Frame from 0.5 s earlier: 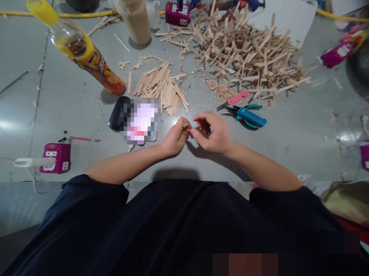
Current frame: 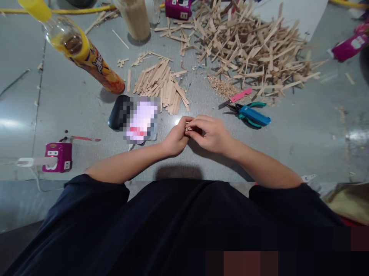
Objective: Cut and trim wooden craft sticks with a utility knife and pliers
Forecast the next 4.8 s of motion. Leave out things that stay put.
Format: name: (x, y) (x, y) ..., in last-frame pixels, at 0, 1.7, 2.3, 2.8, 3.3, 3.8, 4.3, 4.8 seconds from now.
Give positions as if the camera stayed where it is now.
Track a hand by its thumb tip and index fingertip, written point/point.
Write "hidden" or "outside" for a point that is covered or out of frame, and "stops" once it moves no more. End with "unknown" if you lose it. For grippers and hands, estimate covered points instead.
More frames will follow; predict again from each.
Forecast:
bundle of wooden craft sticks: (188, 130) (178, 119) (187, 130) (188, 132) (183, 136) (183, 132) (182, 130) (177, 126)
right hand: (187, 132)/(186, 133) (192, 128)/(194, 130) (194, 115)/(192, 117) (179, 101)/(168, 102) (174, 109)/(178, 106) (177, 102)/(176, 104) (178, 103)/(176, 105) (183, 131)/(180, 130)

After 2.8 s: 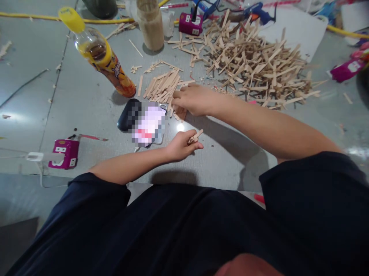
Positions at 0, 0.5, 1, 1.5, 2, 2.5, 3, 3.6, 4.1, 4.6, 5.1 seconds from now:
bundle of wooden craft sticks: (194, 138) (189, 142) (189, 138) (189, 136) (185, 132) (184, 130) (178, 129) (186, 139) (187, 140) (182, 140) (179, 136)
left hand: (205, 145)/(191, 145) (205, 144)/(194, 144) (203, 141)/(194, 141) (202, 138)/(193, 139) (200, 147)/(190, 125) (198, 132)/(190, 130) (189, 126)/(184, 127) (201, 145)/(190, 139) (203, 145)/(194, 130) (196, 149)/(187, 135) (199, 145)/(185, 131)
right hand: (187, 107)/(176, 108) (180, 114)/(184, 112) (184, 108)/(183, 110) (185, 109)/(183, 111) (190, 136)/(186, 135) (188, 138)/(185, 137) (186, 144)/(183, 133) (198, 143)/(189, 140) (211, 133)/(209, 127) (212, 138)/(213, 142) (198, 137)/(198, 139)

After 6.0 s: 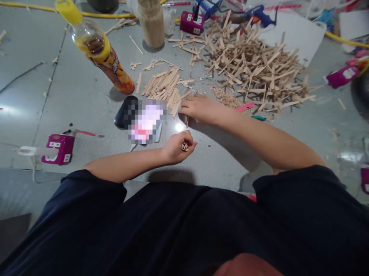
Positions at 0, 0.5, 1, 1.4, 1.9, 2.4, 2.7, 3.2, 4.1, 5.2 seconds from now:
bundle of wooden craft sticks: (184, 146) (184, 142) (178, 132) (186, 137) (189, 143) (190, 147) (189, 147) (188, 142) (183, 137) (177, 124)
left hand: (196, 144)/(191, 144) (199, 143)/(193, 139) (195, 136)/(186, 127) (195, 136)/(194, 137) (194, 143)/(198, 142) (196, 146)/(200, 147) (196, 146)/(200, 146) (197, 143)/(198, 141) (199, 148)/(190, 129) (192, 126)/(173, 112)
right hand: (187, 112)/(183, 114) (185, 115)/(187, 115) (192, 130)/(190, 130) (189, 144)/(190, 144) (171, 96)/(157, 76) unknown

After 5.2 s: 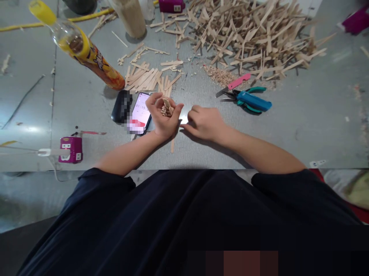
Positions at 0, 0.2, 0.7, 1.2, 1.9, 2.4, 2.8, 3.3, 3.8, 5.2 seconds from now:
bundle of wooden craft sticks: (167, 109) (171, 111) (169, 107) (176, 115) (177, 115) (180, 119) (180, 120) (179, 117) (174, 114) (180, 117)
left hand: (182, 108)/(161, 97) (186, 110)/(168, 96) (183, 107)/(174, 104) (186, 113)/(182, 111) (186, 116)/(179, 105) (189, 120)/(185, 112) (188, 120)/(185, 113) (188, 118)/(184, 110) (186, 113)/(180, 111) (188, 118)/(186, 111)
right hand: (179, 126)/(186, 122) (177, 144)/(172, 146) (184, 125)/(181, 127) (185, 114)/(187, 111) (166, 90)/(169, 92) (168, 91)/(168, 91) (170, 89)/(171, 93) (164, 91)/(173, 88) (184, 118)/(188, 122) (174, 67)/(181, 67)

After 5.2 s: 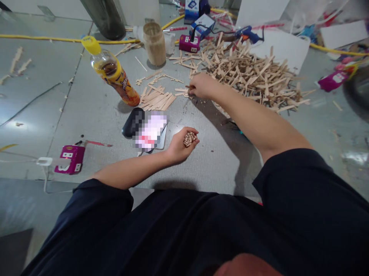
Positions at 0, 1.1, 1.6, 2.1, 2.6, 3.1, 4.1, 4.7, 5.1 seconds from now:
right hand: (186, 92)/(191, 93) (189, 138)/(189, 142) (195, 131)/(198, 131) (151, 106)/(143, 97) (150, 103)/(151, 96) (165, 97)/(166, 92) (187, 90)/(187, 92) (171, 101)/(173, 91) (175, 101)/(175, 94)

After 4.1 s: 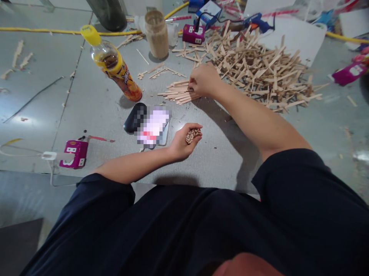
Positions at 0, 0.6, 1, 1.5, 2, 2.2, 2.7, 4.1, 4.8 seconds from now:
bundle of wooden craft sticks: (193, 136) (193, 136) (193, 136) (191, 133) (184, 125) (186, 128) (198, 136) (189, 129) (193, 133)
left hand: (200, 137)/(200, 128) (199, 137)/(200, 129) (199, 137)/(200, 129) (198, 135)/(198, 125) (197, 129)/(188, 113) (199, 132)/(191, 117) (204, 138)/(203, 132) (201, 132)/(194, 125) (204, 137)/(201, 131)
right hand: (190, 84)/(190, 87) (174, 96)/(175, 86) (177, 96)/(177, 89) (187, 90)/(195, 87) (200, 125)/(204, 129) (203, 133)/(207, 135) (218, 120)/(208, 126) (193, 150)/(197, 150) (202, 137)/(201, 141)

